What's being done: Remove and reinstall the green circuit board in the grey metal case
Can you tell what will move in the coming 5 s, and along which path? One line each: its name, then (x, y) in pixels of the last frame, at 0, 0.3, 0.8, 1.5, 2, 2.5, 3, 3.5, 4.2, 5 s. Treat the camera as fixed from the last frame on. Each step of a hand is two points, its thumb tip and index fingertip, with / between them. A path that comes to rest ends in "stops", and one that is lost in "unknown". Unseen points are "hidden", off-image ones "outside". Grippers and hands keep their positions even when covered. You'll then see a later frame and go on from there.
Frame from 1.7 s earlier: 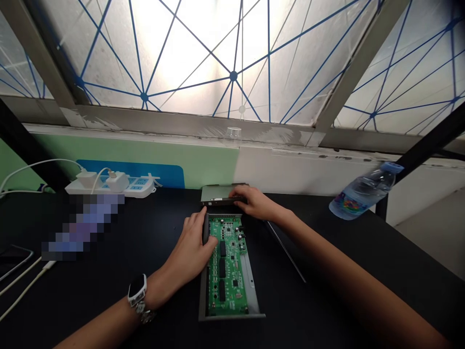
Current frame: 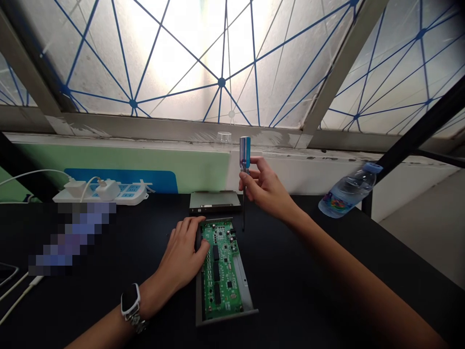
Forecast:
blue-handled screwdriver: (244, 178) (245, 171) (237, 182) stops
left hand: (203, 237)/(207, 220) (205, 236)/(208, 220) (208, 234)/(210, 221) (235, 211)/(239, 209) (233, 212)/(240, 208) (233, 213)/(238, 211) (234, 213)/(234, 214) (235, 214)/(234, 214) (233, 212)/(238, 212) (232, 211)/(238, 210)
right hand: (240, 174)/(241, 167) (240, 171)/(244, 165) (232, 181)/(235, 173) (232, 184)/(234, 176) (234, 182)/(235, 174) (234, 185)/(227, 176) (226, 185)/(242, 186) (223, 184)/(234, 188) (228, 185)/(232, 185) (225, 183)/(246, 192)

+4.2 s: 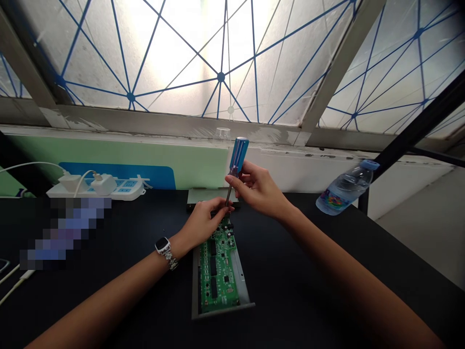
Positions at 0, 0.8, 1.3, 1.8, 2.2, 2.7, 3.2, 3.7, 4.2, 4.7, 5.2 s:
right hand: (225, 178)/(229, 178) (223, 176)/(244, 186) (228, 176)/(234, 183) (224, 190)/(233, 191) (224, 192)/(227, 193) (226, 194)/(223, 193) (221, 194)/(229, 198) (224, 193)/(225, 197) (223, 193)/(222, 193) (225, 193)/(228, 196) (220, 193)/(224, 194)

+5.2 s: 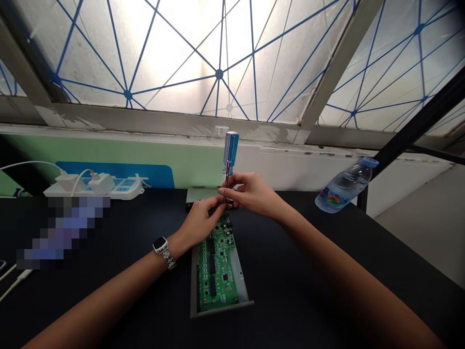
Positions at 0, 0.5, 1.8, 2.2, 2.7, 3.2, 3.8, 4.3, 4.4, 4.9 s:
blue-handled screwdriver: (228, 173) (229, 172) (228, 175) (231, 174) (227, 175) (233, 174) (231, 173) (244, 171) (260, 175) (257, 218)
left hand: (227, 204)/(235, 203) (227, 203)/(231, 205) (231, 205)/(234, 207) (228, 205)/(229, 206) (230, 205)/(234, 208) (228, 205)/(232, 204) (227, 203)/(230, 204) (221, 196)/(226, 202) (217, 198)/(222, 200) (209, 238)/(212, 234)
right hand: (219, 191)/(223, 193) (224, 191)/(225, 193) (219, 192)/(223, 193) (225, 192)/(223, 190) (220, 193)/(223, 195) (225, 191)/(220, 195) (225, 194)/(225, 195) (230, 190)/(229, 191) (241, 190)/(239, 193) (249, 219)/(255, 215)

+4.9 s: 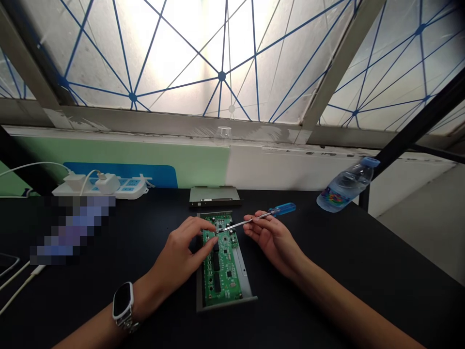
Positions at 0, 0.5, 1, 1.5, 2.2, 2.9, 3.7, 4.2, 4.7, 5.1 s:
grey metal case with green circuit board: (222, 259) (222, 259) (222, 259) (222, 259) (222, 259) (222, 259) (222, 259) (241, 261) stops
blue-handled screwdriver: (260, 216) (261, 217) (263, 218) (261, 218) (269, 215) (262, 218) (262, 218) (268, 200) (234, 175) (233, 178)
small silver screw: (219, 231) (219, 232) (216, 232) (215, 234) (192, 217) hidden hidden (169, 229) stops
left hand: (213, 236)/(216, 231) (213, 237)/(217, 236) (213, 236)/(216, 233) (210, 236)/(214, 239) (185, 219)/(188, 220) (170, 229)/(171, 226) (192, 238)/(193, 219) (230, 266)/(219, 221) (229, 280)/(222, 230) (229, 279)/(222, 229)
right hand: (252, 217)/(258, 214) (253, 217)/(259, 215) (254, 218)/(259, 217) (252, 219)/(256, 216) (262, 214)/(266, 212) (259, 216)/(259, 214) (257, 216)/(257, 216) (254, 202)/(253, 204) (222, 188)/(226, 195) (223, 189)/(226, 197)

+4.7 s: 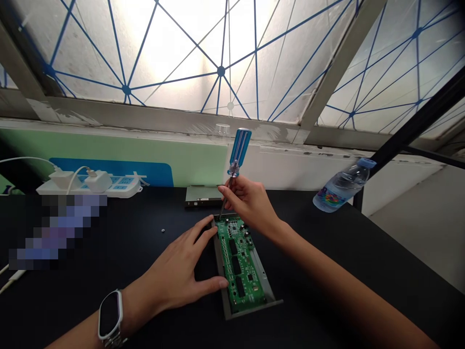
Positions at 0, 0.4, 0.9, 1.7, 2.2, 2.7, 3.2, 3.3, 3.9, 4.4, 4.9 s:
right hand: (220, 187)/(224, 195) (221, 189)/(224, 197) (219, 190)/(220, 195) (219, 176)/(233, 178) (223, 176)/(232, 176) (222, 176)/(233, 171) (224, 175)/(231, 180) (226, 174)/(228, 180) (224, 174)/(225, 175) (222, 176)/(228, 176) (218, 181)/(230, 179)

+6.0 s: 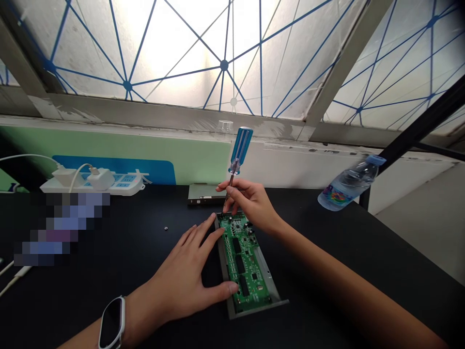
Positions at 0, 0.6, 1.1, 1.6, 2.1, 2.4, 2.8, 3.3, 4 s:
blue-handled screwdriver: (234, 172) (231, 171) (231, 171) (230, 170) (233, 170) (234, 170) (234, 171) (230, 171) (269, 172)
right hand: (224, 187)/(219, 188) (224, 190)/(219, 187) (224, 189)/(220, 192) (222, 191)/(224, 195) (221, 192)/(220, 193) (225, 192)/(216, 184) (224, 189)/(227, 192) (223, 192)/(227, 192) (251, 187)/(252, 188)

